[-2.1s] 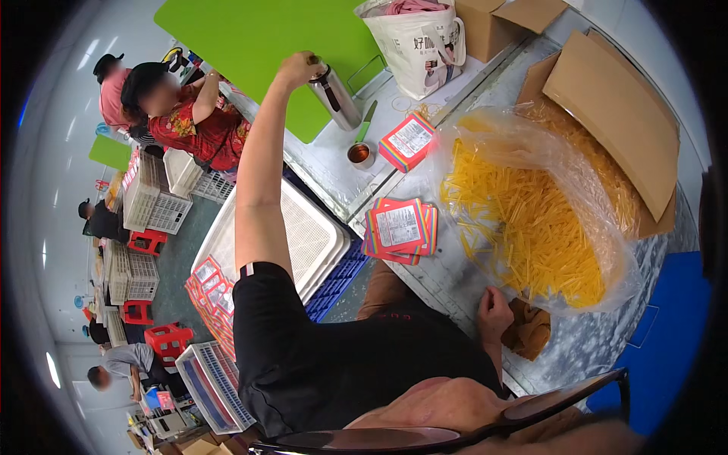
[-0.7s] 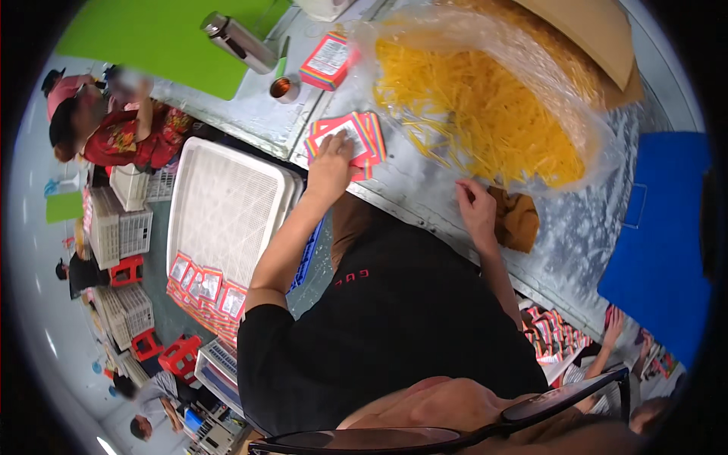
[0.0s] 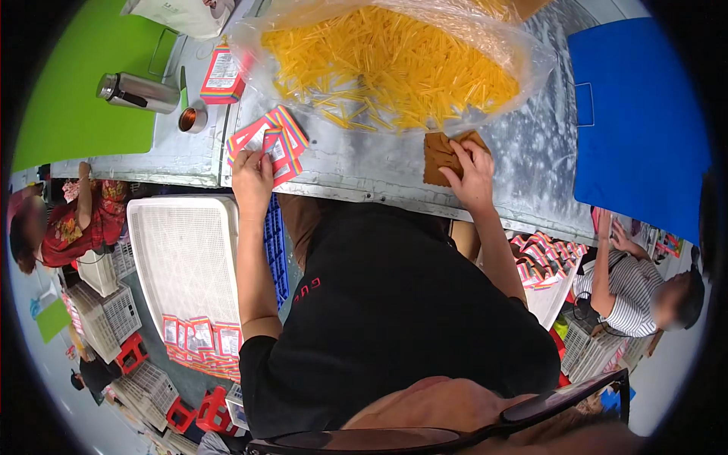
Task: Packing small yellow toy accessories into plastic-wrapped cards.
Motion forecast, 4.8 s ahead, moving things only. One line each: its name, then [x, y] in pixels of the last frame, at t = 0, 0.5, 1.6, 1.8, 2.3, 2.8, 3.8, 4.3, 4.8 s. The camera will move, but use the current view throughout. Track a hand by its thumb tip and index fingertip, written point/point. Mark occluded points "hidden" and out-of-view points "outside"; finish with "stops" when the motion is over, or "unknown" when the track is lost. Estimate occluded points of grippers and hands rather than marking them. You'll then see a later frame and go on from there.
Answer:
brown cloth: [448, 157] [457, 170] [476, 162] stops
red striped plastic card pouch: [276, 155] [269, 140] [353, 183] [353, 188] [347, 172] stops
left hand: [266, 157]/[262, 154] [272, 153]/[270, 154] [361, 205]/[351, 153] [367, 206]/[358, 154] [351, 188]/[345, 150] [352, 186]/[348, 154] [348, 186]/[344, 153] stops
right hand: [452, 160]/[456, 149] [455, 149]/[464, 144] [356, 215]/[364, 191] [356, 221]/[366, 199] [370, 75]/[381, 76] [372, 65]/[386, 61] [390, 103]/[381, 95] [391, 113]/[384, 106] [395, 113]/[383, 107]

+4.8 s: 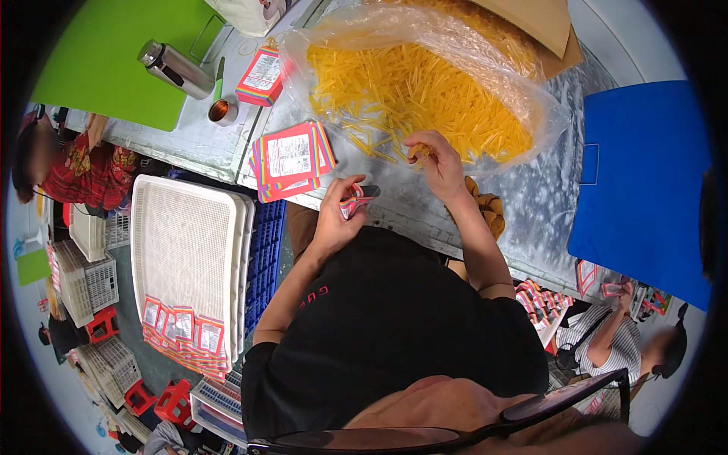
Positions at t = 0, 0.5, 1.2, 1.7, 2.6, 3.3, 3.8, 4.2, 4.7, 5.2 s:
red striped plastic card pouch: [358, 198] [357, 198] [358, 196] [358, 197] [361, 198] [364, 204] [362, 205] [357, 201] [354, 224] [354, 216]
bunch of yellow plastic sticks: [420, 152] [417, 156] [417, 161] [406, 171] [375, 190] [378, 196] [375, 203] [368, 196] [362, 214] [356, 209]
left hand: [360, 210]/[361, 178] [358, 210]/[358, 173] [359, 207]/[353, 165] [360, 209]/[353, 165] [371, 215]/[359, 165] [368, 218]/[362, 170] [366, 216]/[362, 171] [364, 212]/[359, 172] [357, 199]/[360, 197] [342, 183]/[347, 187]
right hand: [418, 150]/[409, 142] [415, 154]/[407, 147] [413, 160]/[407, 151] [409, 174]/[402, 160] [394, 186]/[391, 181] [391, 192]/[392, 189] [383, 207]/[368, 190] [377, 203]/[355, 177] [368, 215]/[354, 201] [367, 209]/[359, 193]

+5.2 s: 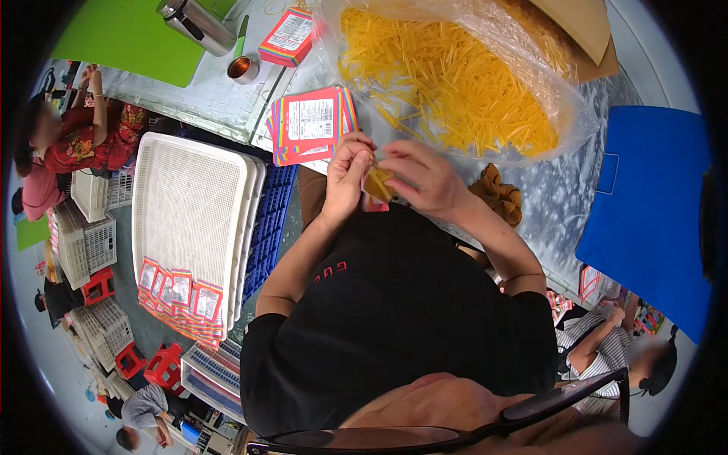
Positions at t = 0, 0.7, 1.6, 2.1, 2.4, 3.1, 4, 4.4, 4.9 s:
red striped plastic card pouch: [377, 189] [384, 169] [386, 172] [388, 172] [388, 170] [382, 172] [357, 178] [345, 179] [297, 201]
bunch of yellow plastic sticks: [378, 182] [384, 166] [388, 172] [388, 172] [388, 169] [387, 167] [361, 177] [353, 176] hidden
bunch of yellow plastic sticks: hidden hidden [415, 118] [416, 125] [416, 129] [386, 162] hidden hidden hidden
left hand: [366, 153]/[370, 157] [356, 157]/[360, 159] [364, 165]/[365, 166] [366, 166]/[367, 167] [366, 162]/[366, 163] [363, 157]/[365, 156] [343, 161]/[346, 161] [332, 178]/[329, 165] [306, 188]/[297, 183]
right hand: [391, 183]/[386, 166] [399, 125]/[407, 118] [415, 119]/[418, 124] [421, 128]/[413, 122] [419, 130]/[409, 127] [397, 172]/[385, 152] [391, 205]/[399, 178] [376, 187]/[382, 176] [332, 172]/[326, 166]

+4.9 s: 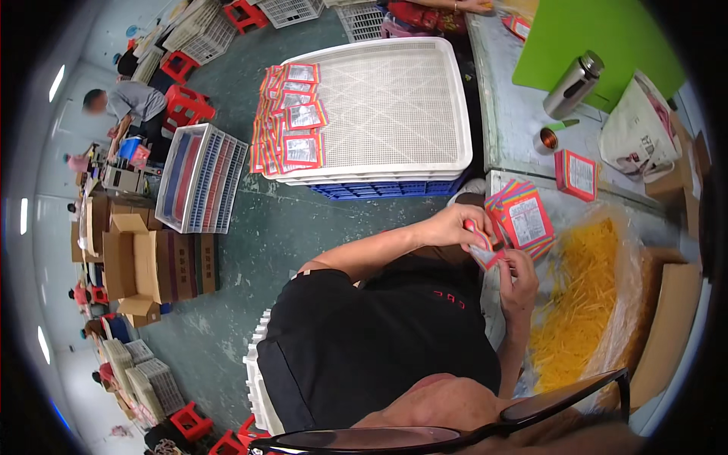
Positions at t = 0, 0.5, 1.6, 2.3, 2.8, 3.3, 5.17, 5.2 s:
red striped plastic card pouch: [485, 247] [303, 94] [317, 95] stops
red striped plastic card pouch: [527, 220] [527, 220] [527, 220] [532, 273] [514, 296] [504, 313] stops
left hand: [481, 241]/[482, 231] [305, 89]/[295, 88] [513, 235]/[515, 230] [513, 270]/[517, 266] [498, 300]/[507, 294] [476, 312]/[522, 304] [487, 312]/[526, 301] [487, 312]/[525, 301]
right hand: [503, 262]/[507, 256] [503, 268]/[504, 265] [508, 299]/[510, 296] [511, 286]/[529, 280] [487, 307]/[496, 306] [489, 326]/[498, 319] [578, 338]/[575, 334] [576, 338]/[574, 334]

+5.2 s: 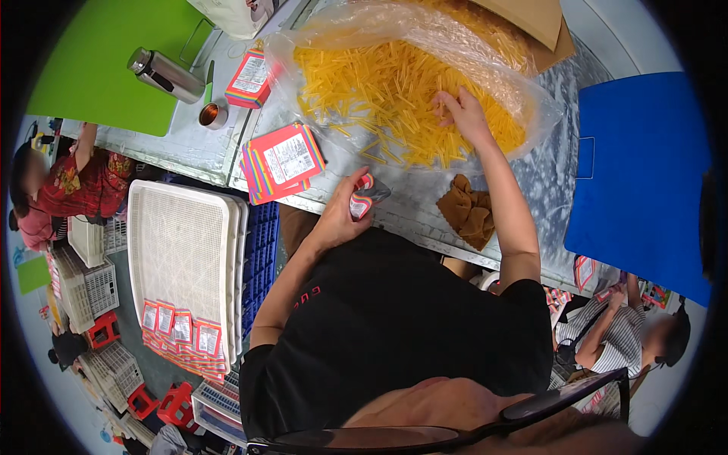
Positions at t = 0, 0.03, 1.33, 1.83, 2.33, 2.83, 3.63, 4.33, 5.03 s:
bunch of yellow plastic sticks: hidden hidden [418, 130] [415, 141] [416, 147] [425, 135] [425, 142] [379, 192] [376, 190]
right hand: [440, 94]/[437, 95] [440, 96]/[436, 96] [417, 132]/[411, 128] [417, 142]/[409, 137] [413, 143]/[407, 137] [426, 127]/[420, 124] [423, 144]/[417, 134] [394, 187]/[397, 185] [385, 192]/[380, 184]

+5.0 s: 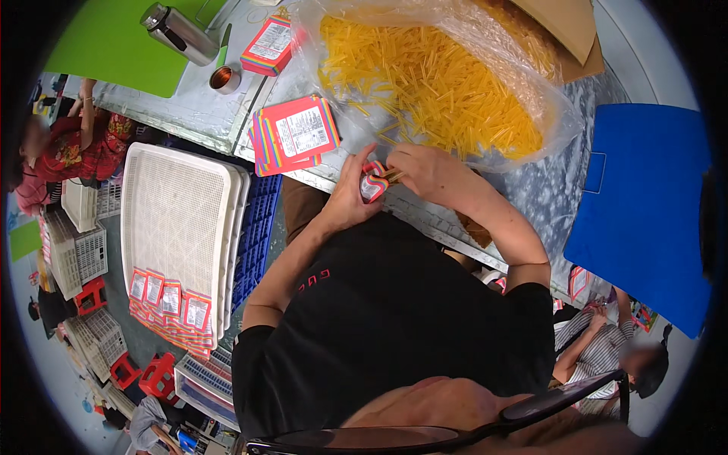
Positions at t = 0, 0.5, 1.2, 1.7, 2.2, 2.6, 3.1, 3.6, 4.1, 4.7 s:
red striped plastic card pouch: [374, 182] [372, 183] [359, 180] [357, 193] [369, 181] [365, 153] [373, 161] stops
bunch of yellow plastic sticks: [391, 174] [388, 178] [368, 173] [372, 177] [375, 182] [367, 151] [375, 162] stops
bunch of yellow plastic sticks: hidden hidden hidden hidden hidden hidden hidden [443, 90] [437, 104] [447, 106]
left hand: [378, 200]/[373, 146] [374, 198]/[372, 146] [359, 194]/[356, 144] [349, 170]/[354, 149] [348, 170]/[350, 162] [342, 169]/[343, 166] stops
right hand: [401, 177]/[397, 168] [395, 185]/[381, 167] [373, 167]/[369, 157] [372, 180]/[365, 170] [388, 166]/[374, 158] [437, 117]/[437, 107] [426, 114]/[432, 104] [447, 82]/[442, 85] [440, 102]/[432, 95] [446, 105]/[443, 95]

